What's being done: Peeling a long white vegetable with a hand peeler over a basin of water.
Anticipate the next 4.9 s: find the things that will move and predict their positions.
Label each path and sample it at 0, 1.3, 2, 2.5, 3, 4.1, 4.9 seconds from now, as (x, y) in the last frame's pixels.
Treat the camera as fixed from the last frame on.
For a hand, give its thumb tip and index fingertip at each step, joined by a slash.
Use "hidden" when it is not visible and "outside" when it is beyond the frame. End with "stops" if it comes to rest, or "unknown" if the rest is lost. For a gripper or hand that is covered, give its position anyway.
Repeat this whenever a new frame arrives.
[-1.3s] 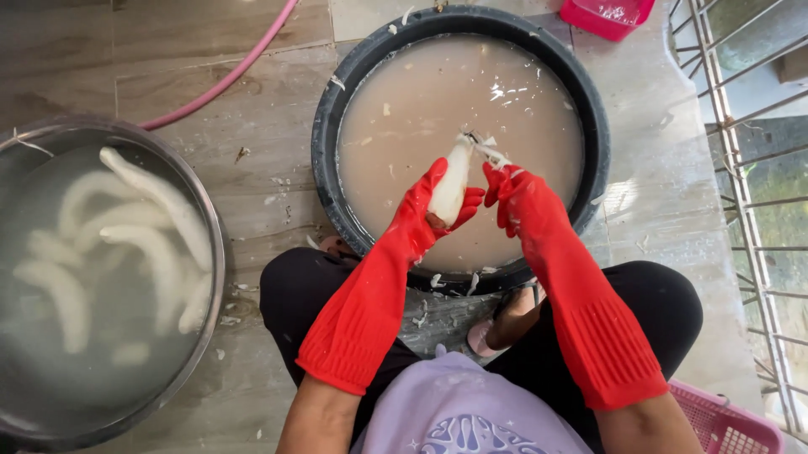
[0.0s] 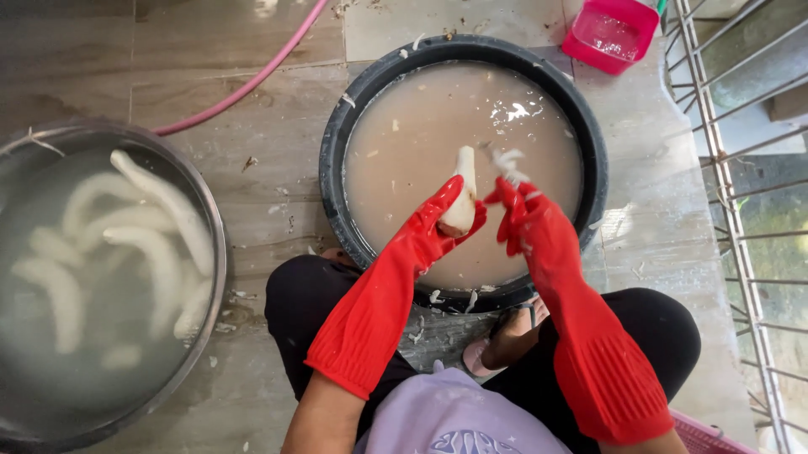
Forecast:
peeled white root vegetable: (461, 195) (444, 202) (455, 205) (458, 213) (463, 215) (469, 208) (457, 203)
metal hand peeler: (501, 164) (453, 209) (470, 209) (479, 200) (482, 205) (484, 205) (490, 203)
left hand: (454, 184)/(475, 190) (428, 182)/(450, 203) (445, 184)/(462, 194) (455, 187)/(477, 209) (455, 186)/(484, 215) (450, 190)/(462, 197) (443, 185)/(460, 193)
right hand: (506, 181)/(491, 207) (470, 231)/(464, 254) (480, 231)/(471, 255) (501, 243)/(499, 253) (505, 242)/(507, 255) (496, 237)/(484, 254) (496, 239)/(489, 242)

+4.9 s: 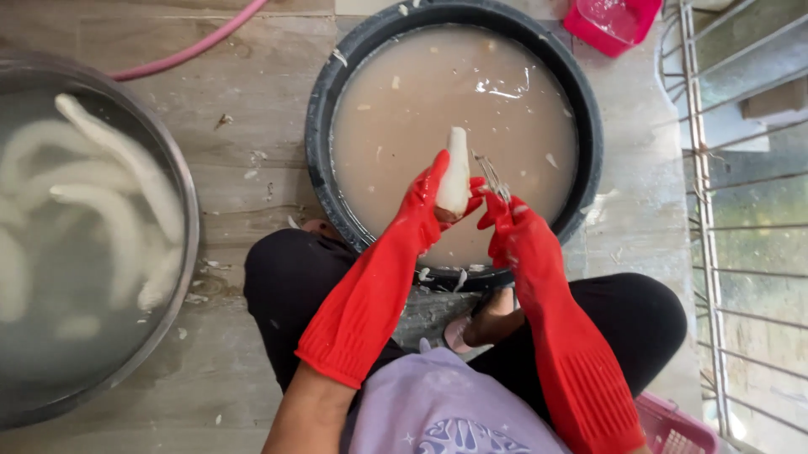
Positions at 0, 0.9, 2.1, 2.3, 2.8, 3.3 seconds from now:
peeled white root vegetable: (454, 177) (458, 179) (453, 179) (455, 176) (465, 186) (471, 186)
metal hand peeler: (494, 179) (480, 201) (474, 169) (494, 170) (490, 180) (486, 180)
left hand: (443, 157)/(457, 166) (449, 156)/(468, 170) (444, 160)/(457, 159) (448, 165)/(470, 166) (459, 162)/(478, 184) (463, 158)/(482, 182)
right hand: (497, 217)/(489, 220) (486, 216)/(474, 242) (481, 206)/(474, 223) (486, 198)/(483, 211) (515, 214)/(509, 222) (513, 224)/(505, 215)

